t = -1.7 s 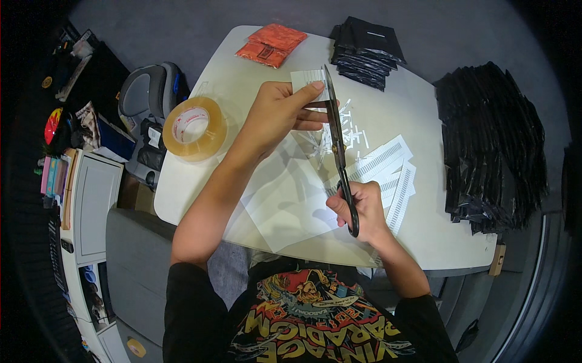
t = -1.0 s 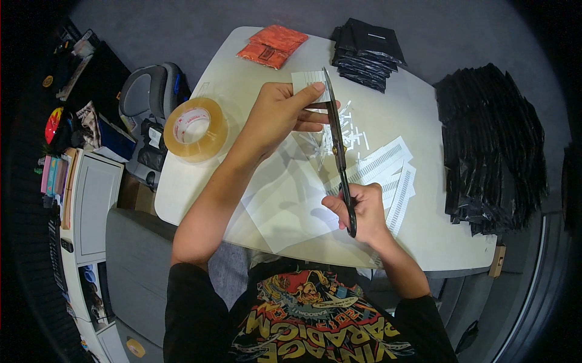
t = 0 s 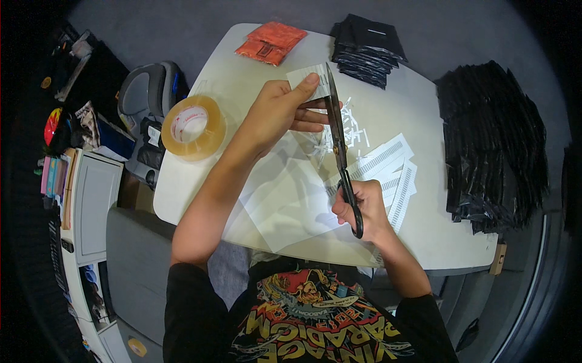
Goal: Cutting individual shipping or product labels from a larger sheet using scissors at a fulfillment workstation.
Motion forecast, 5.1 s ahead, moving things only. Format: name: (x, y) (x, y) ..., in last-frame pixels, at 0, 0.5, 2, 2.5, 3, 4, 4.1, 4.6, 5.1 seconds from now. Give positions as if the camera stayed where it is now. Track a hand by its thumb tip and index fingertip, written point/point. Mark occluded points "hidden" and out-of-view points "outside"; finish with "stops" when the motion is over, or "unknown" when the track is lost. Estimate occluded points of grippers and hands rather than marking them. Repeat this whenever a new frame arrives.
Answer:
small white printed label sheet: (309, 83) (309, 85) (307, 83) (306, 84) (304, 85) (318, 94) (319, 91) (329, 91) (321, 86)
left hand: (317, 72)/(330, 96) (318, 76)/(329, 97) (316, 72)/(329, 96) (315, 73)/(328, 96) (314, 75)/(325, 96) (319, 83)/(325, 92) (321, 80)/(327, 90) (334, 80)/(343, 93) (327, 75)/(328, 90)
right hand: (325, 206)/(343, 210) (324, 204)/(342, 210) (322, 202)/(345, 213) (320, 200)/(347, 212) (323, 193)/(345, 209) (325, 200)/(335, 204) (323, 199)/(337, 203) (324, 198)/(326, 184) (326, 205)/(334, 193)

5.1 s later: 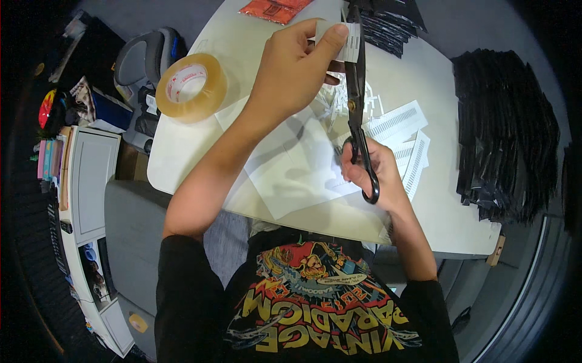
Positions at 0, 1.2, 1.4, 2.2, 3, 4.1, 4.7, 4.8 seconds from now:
left hand: (347, 29)/(345, 47) (332, 27)/(340, 46) stops
right hand: (337, 173)/(346, 161) (339, 179)/(353, 165) (337, 177)/(352, 166) (339, 171)/(351, 167) (341, 167)/(351, 167) (337, 165)/(351, 171) stops

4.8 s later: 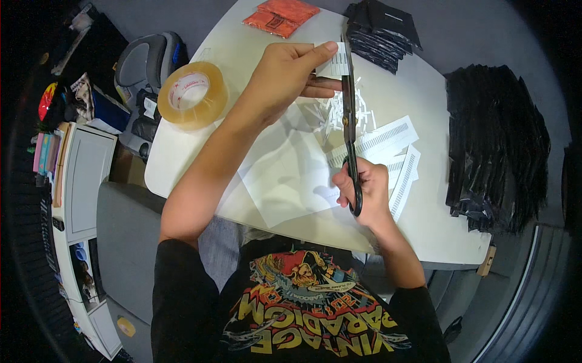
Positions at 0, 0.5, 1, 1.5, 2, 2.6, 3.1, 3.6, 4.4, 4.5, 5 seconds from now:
right hand: (328, 175)/(342, 187) (335, 189)/(345, 185) (329, 183)/(343, 186) (328, 179)/(343, 187) (327, 179)/(344, 187) (327, 180)/(345, 188) (329, 181)/(347, 189) (330, 178)/(346, 190) (326, 177)/(343, 191) (326, 177)/(344, 191) (330, 186)/(345, 190)

